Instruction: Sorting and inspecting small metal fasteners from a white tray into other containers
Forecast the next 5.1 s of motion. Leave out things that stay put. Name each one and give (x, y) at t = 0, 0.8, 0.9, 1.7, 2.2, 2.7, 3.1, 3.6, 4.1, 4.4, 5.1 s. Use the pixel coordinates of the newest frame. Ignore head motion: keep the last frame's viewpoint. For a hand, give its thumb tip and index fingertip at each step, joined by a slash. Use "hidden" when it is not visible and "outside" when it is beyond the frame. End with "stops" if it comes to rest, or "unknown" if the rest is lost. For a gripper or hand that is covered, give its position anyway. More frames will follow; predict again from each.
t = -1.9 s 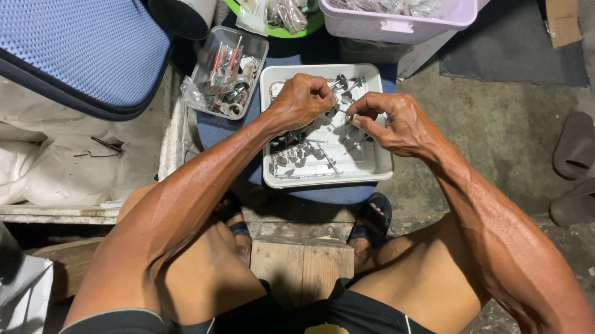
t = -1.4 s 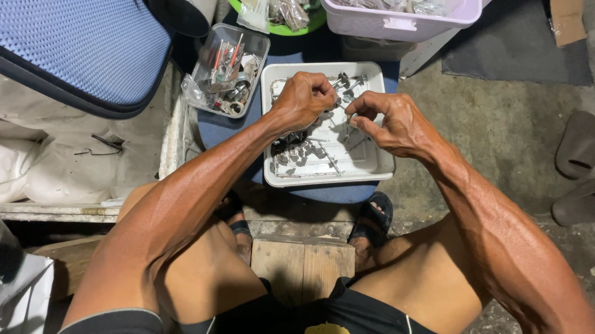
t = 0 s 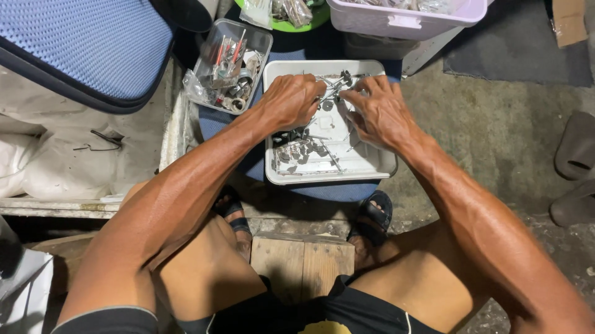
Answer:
silver roofing nail: hidden hidden (339, 99) (344, 98) (346, 99) (347, 115) (345, 112) (338, 104) (340, 107) (344, 105) hidden
left hand: (313, 101)/(321, 97) (318, 104)/(317, 100) (321, 102)/(321, 100) (335, 99)/(335, 100) (339, 106)/(343, 97) (296, 104)/(292, 105) (303, 106)/(300, 104) (319, 92)/(322, 97) (330, 100)/(331, 103) (336, 105)/(341, 107) (305, 119)/(303, 123)
right hand: (352, 116)/(345, 99) (350, 109)/(348, 104) (351, 104)/(351, 97) (344, 102)/(349, 97) (345, 96)/(349, 94) (355, 124)/(352, 114) (349, 118)/(348, 106) (348, 116)/(343, 104) (344, 116)/(343, 96) (345, 112)/(347, 101) (342, 164)/(343, 162)

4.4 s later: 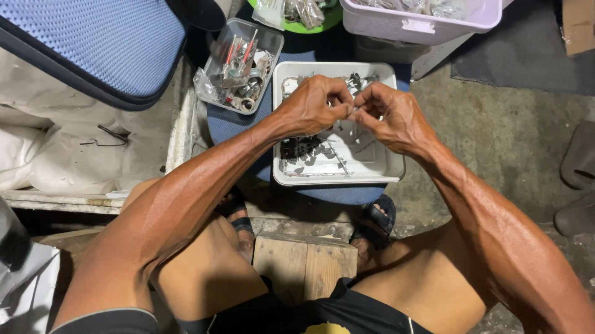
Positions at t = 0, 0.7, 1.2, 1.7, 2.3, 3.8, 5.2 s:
silver roofing nail: hidden hidden hidden hidden (362, 113) (359, 93) (352, 100)
left hand: (346, 108)/(351, 110) (313, 121)/(311, 125) (298, 106)/(300, 109) (309, 106)/(300, 100) (342, 94)/(335, 93) (345, 82)/(345, 84) (341, 96)/(339, 95)
right hand: (354, 116)/(357, 104) (349, 167)/(349, 165) (382, 131)/(376, 124) (369, 142)/(367, 133) (374, 115)/(376, 110) (361, 97)/(373, 98) (361, 112)/(358, 108)

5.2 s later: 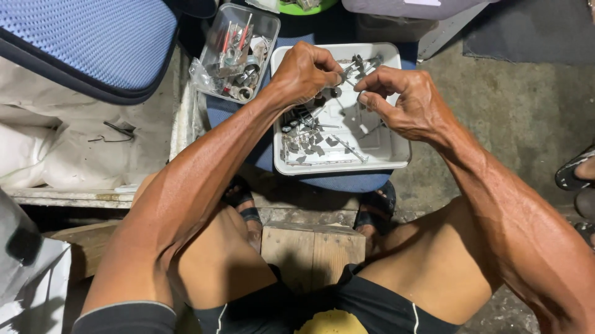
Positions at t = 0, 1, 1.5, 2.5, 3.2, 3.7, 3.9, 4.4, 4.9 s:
silver roofing nail: hidden hidden hidden hidden hidden hidden hidden (361, 82) (357, 67)
left hand: (341, 80)/(339, 79) (298, 56)/(305, 68) (293, 65)/(304, 85) (326, 72)/(333, 75) (337, 73)/(333, 74) (292, 66)/(303, 80) (294, 70)/(307, 80) (311, 72)/(313, 78) (344, 75)/(335, 85)
right hand: (361, 95)/(357, 92) (362, 86)/(361, 72) (374, 93)/(369, 88) (349, 83)/(346, 88) (336, 76)/(346, 80) (381, 66)/(368, 65) (380, 78)/(373, 71) (372, 93)/(362, 74) (357, 70)/(360, 64)

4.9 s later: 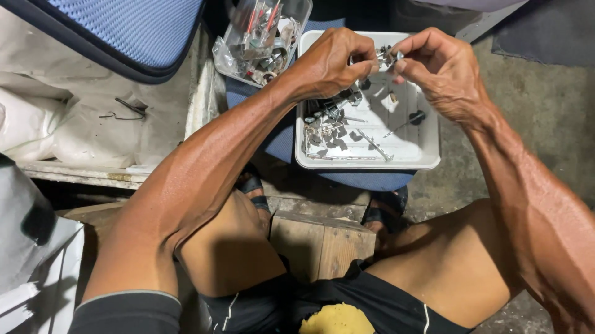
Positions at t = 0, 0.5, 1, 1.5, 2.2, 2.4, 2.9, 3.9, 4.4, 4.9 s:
silver roofing nail: (394, 58) (382, 82) (392, 69) (392, 77) (391, 81) (386, 75) (393, 77) hidden hidden hidden
silver roofing nail: hidden hidden hidden hidden hidden hidden hidden hidden (385, 80) (399, 68)
left hand: (378, 67)/(366, 77) (372, 81)/(360, 91) (388, 67)/(380, 63) (336, 61)/(344, 63) (361, 70)/(364, 78) (369, 59)/(370, 66) (389, 69)/(390, 76) (338, 78)/(342, 71) (376, 79)/(375, 75) (348, 79)/(369, 60)
right hand: (394, 62)/(397, 55) (381, 90)/(392, 82) (383, 71)/(396, 65) (392, 83)/(407, 81) (400, 87)/(403, 83) (393, 84)/(401, 79) (386, 86)/(399, 58) (364, 103)/(364, 104) (393, 79)/(393, 77) (417, 68)/(408, 67)

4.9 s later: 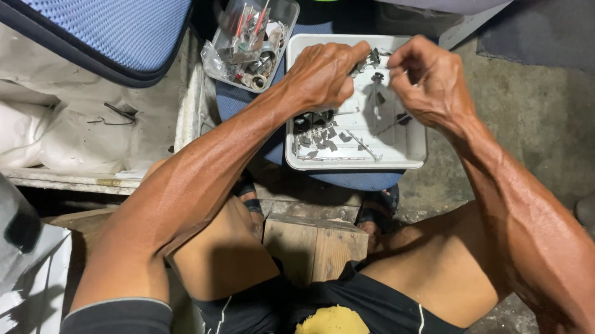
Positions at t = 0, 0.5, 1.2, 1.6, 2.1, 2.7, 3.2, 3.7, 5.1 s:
silver roofing nail: (386, 69) (375, 90) (364, 81) (365, 78) (371, 73) (374, 77) hidden hidden hidden
left hand: (337, 80)/(357, 61) (322, 75)/(328, 91) (351, 72)/(349, 76) (348, 71)/(352, 74) (354, 67)/(356, 69) (366, 76)/(368, 80) (303, 71)/(302, 76) (306, 89)/(310, 85) (301, 74)/(310, 87)
right hand: (403, 68)/(394, 68) (385, 85)/(380, 82) (376, 88)/(371, 83) (377, 84)/(372, 80) (380, 75)/(378, 75) (374, 81)/(382, 80) (356, 95)/(348, 61) (352, 96)/(363, 88) (380, 109)/(377, 115)

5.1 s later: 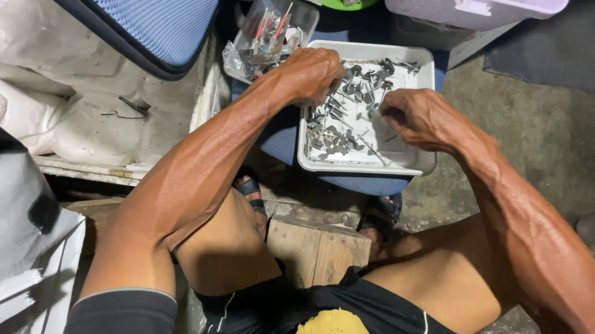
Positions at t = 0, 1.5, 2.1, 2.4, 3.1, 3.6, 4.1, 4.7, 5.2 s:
silver roofing nail: hidden (385, 91) (376, 92) (372, 86) (385, 82) hidden hidden hidden hidden
left hand: (315, 78)/(324, 91) (330, 79)/(331, 73) (344, 60)/(350, 61) (364, 69)/(361, 68) (379, 79)/(380, 85) (335, 79)/(336, 83) (362, 70)/(359, 75) (322, 66)/(334, 82) (339, 72)/(341, 77)
right hand: (391, 116)/(388, 121) (395, 92)/(388, 88) (386, 96)/(377, 89) (384, 93)/(377, 86) (386, 89)/(390, 68) (394, 90)/(403, 84) (384, 93)/(379, 80) (392, 112)/(392, 116) (378, 108)/(378, 110)

